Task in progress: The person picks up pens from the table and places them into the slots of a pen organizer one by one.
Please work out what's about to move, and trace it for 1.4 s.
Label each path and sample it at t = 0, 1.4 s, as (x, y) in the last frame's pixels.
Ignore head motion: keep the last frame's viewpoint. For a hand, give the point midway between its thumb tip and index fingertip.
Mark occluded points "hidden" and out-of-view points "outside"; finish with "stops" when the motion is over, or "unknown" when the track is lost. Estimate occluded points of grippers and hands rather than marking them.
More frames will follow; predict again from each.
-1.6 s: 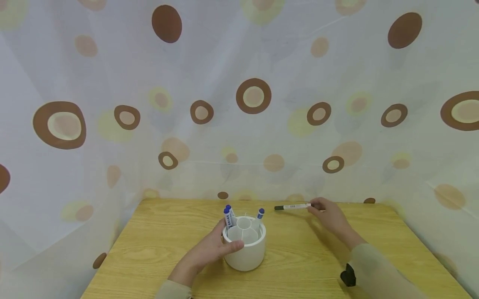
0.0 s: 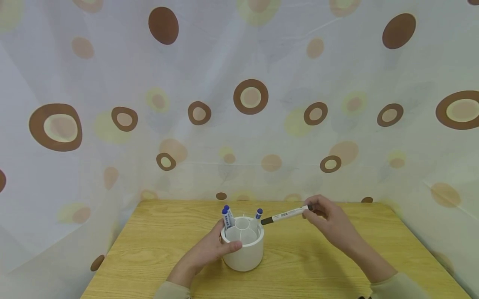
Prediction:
white marker with black cap: (287, 214) (265, 222)
right hand: (306, 207) (277, 209)

